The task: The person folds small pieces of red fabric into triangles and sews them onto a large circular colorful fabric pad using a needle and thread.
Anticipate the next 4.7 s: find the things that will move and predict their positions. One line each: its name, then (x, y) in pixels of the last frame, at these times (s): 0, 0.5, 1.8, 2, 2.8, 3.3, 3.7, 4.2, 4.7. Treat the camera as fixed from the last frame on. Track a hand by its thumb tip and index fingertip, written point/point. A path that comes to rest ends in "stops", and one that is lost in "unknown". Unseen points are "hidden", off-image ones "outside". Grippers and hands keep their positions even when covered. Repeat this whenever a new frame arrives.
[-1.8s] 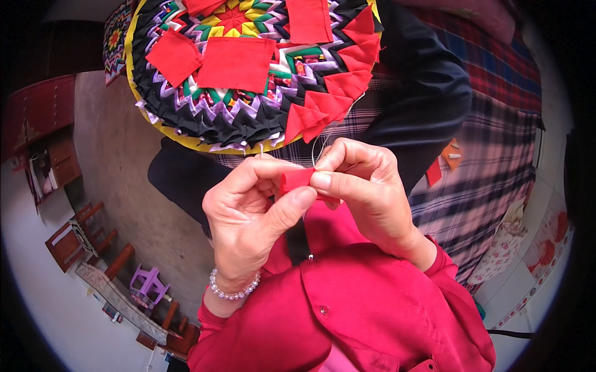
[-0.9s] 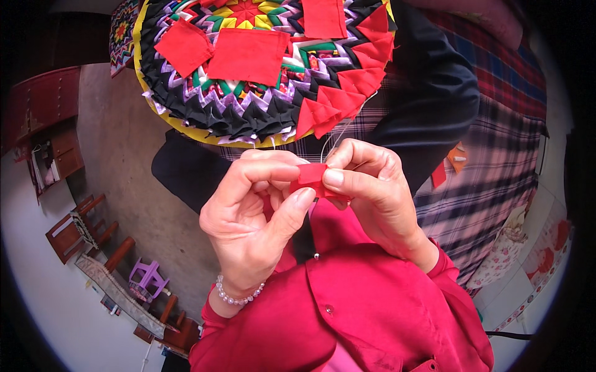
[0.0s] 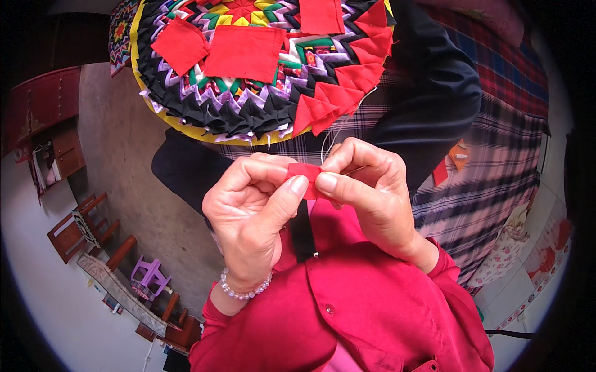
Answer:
small red fabric piece: (305, 176) (308, 182) (320, 179) (320, 183) (320, 186) (318, 182) (318, 187) (314, 213) (230, 140)
needle with white thread: (331, 142) (331, 144) (327, 139) (328, 141) (333, 142) (335, 142) (358, 175) (356, 180) (352, 143)
left hand: (299, 183)/(288, 175) (302, 188)/(299, 173) (310, 184)/(309, 170) (315, 182)/(307, 165) (314, 188)/(313, 187) (319, 190)/(317, 184) (319, 192)/(314, 192) (320, 216)/(309, 216) (213, 152)/(207, 151)
right hand: (325, 179)/(328, 180) (323, 184)/(326, 185) (327, 167)/(323, 171) (329, 175)/(325, 176) (329, 181)/(332, 179) (329, 180)/(331, 181) (328, 187)/(332, 182) (326, 192)/(331, 195) (342, 155)/(340, 149)

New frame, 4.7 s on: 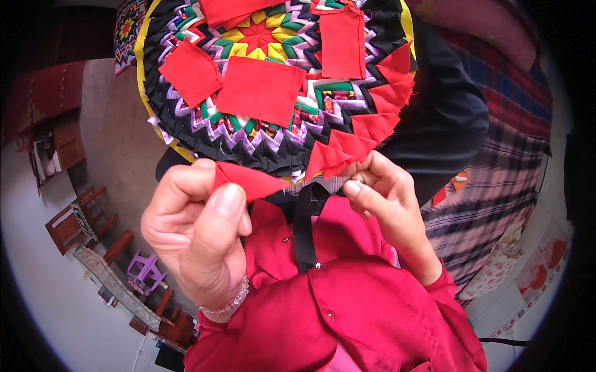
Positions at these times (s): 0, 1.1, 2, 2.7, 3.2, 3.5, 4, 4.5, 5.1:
small red fabric piece: (247, 181) (310, 173) (309, 182) (309, 179) (308, 179) (310, 181) (313, 181) (311, 178) (311, 173)
round colorful fabric pad: (272, 79) (274, 84) (282, 86) (280, 88) (278, 89) (278, 90) (277, 90) (276, 88) (283, 87)
left hand: (231, 193)/(224, 191) (300, 176)/(302, 179) (300, 180)/(300, 192) (304, 181)/(305, 189) (300, 182)/(300, 191) unknown
right hand: (349, 185)/(347, 177) (327, 180)/(343, 212) (323, 194)/(329, 202) (322, 195)/(316, 180) (329, 186)/(326, 189) (338, 179)/(330, 192) (339, 176)/(344, 211) (316, 185)/(323, 201) (326, 177)/(324, 180)

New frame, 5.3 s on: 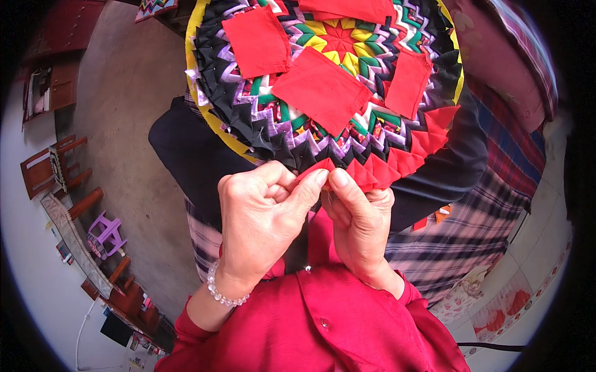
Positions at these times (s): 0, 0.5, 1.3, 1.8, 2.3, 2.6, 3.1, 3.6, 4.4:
small red fabric piece: (321, 168) (322, 171) (326, 183) (324, 183) (326, 182) (329, 179) (330, 180) (334, 180) (336, 181)
needle with white thread: hidden hidden (364, 209) (358, 206) (339, 196) (340, 191) (336, 192) (340, 192) (344, 193)
left hand: (318, 177)/(302, 194) (316, 177)/(318, 178) (315, 182)/(311, 190) (309, 183)/(314, 186) (313, 183)/(316, 180) (316, 183)/(318, 176) (314, 186)/(319, 179) (320, 186)/(323, 179) (321, 184)/(326, 178)
right hand: (339, 176)/(332, 174) (337, 178)/(339, 189) (376, 211)/(368, 194) (357, 224)/(365, 213) (340, 204)/(355, 193) (340, 194)/(355, 195) (342, 193)/(357, 201) (346, 192)/(359, 199) (353, 198)/(364, 196)

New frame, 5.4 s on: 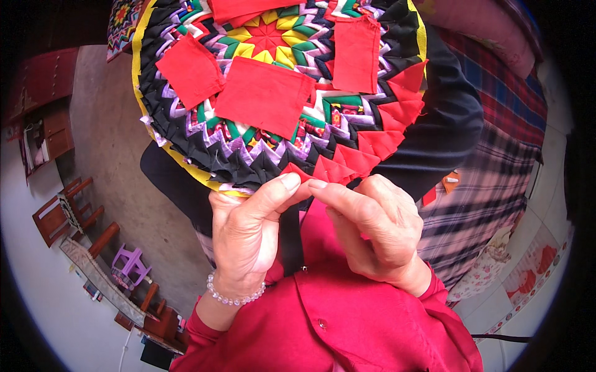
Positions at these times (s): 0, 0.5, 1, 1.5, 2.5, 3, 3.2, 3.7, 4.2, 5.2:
needle with white thread: (314, 192) (345, 189) (377, 186) hidden hidden hidden (404, 183) (317, 188) (313, 178) (365, 175)
left hand: (284, 185)/(287, 174) (290, 187)/(289, 164) (293, 182)/(284, 159) (295, 179)/(296, 173) (299, 185)/(300, 181) (302, 185)/(300, 186) (299, 185)/(295, 182) (310, 177)/(310, 183) (309, 167)/(311, 179) (296, 175)/(283, 169)
right hand: (341, 202)/(326, 181) (326, 196)/(313, 169) (388, 196)/(386, 176) (335, 186)/(325, 172) (328, 191)/(324, 184) (345, 192)/(338, 192) (396, 186)/(402, 177) (333, 183)/(334, 182) (330, 173)/(324, 172) (384, 201)/(385, 187)

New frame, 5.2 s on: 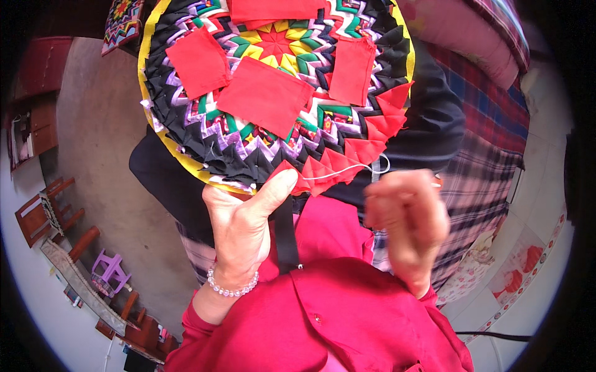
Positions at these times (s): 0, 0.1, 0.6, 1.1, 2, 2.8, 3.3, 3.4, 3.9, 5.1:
small red fabric piece: (293, 178) (300, 179) (305, 180) (301, 180) (299, 179) (296, 170) (302, 175) (300, 177) (291, 186) (283, 186)
round colorful fabric pad: (275, 85) (280, 84) (285, 84) (281, 85) (281, 88) (288, 67) (293, 64) (291, 65) (286, 81) (281, 84)
needle with white thread: (364, 177) (329, 189) (320, 184) (315, 185) (314, 176) (310, 168) (329, 184) (318, 189) (311, 199) (311, 191)
left hand: (295, 176)/(283, 169) (296, 178)/(285, 171) (302, 177)/(294, 166) (297, 180)/(289, 168) (304, 182)/(300, 179) (300, 173)/(297, 172) (303, 176)/(289, 161) (299, 178)/(285, 160) (287, 190)/(268, 169) (278, 191)/(245, 151)
right hand: (382, 202)/(384, 187) (345, 210)/(345, 193) (337, 201)/(334, 182) (339, 206)/(327, 187) (325, 207)/(326, 180) (316, 189)/(319, 172) (356, 250)/(341, 244) (319, 201)/(311, 196) (316, 176)/(286, 172) (316, 161)/(293, 157)

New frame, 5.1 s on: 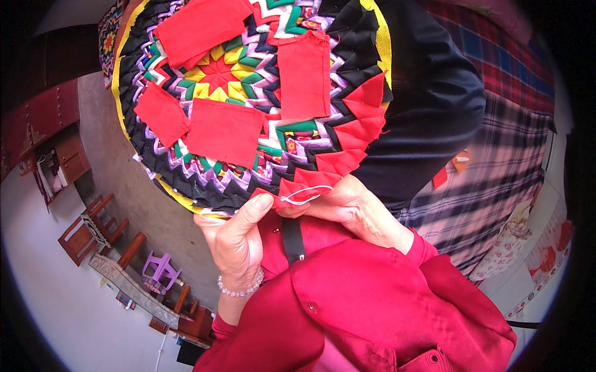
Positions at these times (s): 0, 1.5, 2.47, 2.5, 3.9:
small red fabric piece: (269, 197) (281, 203) (281, 195) (281, 195) (283, 201)
round colorful fabric pad: (247, 98) (254, 109) (248, 106) (249, 106) (244, 106)
left hand: (264, 203)/(228, 171) (275, 210)/(249, 191) (278, 196)/(273, 196) (279, 196)/(274, 197) (272, 196)/(271, 195)
right hand: (294, 170)/(274, 167) (343, 150)/(343, 129) (322, 218)/(306, 210) (321, 214)/(305, 206) (314, 202)/(299, 195)

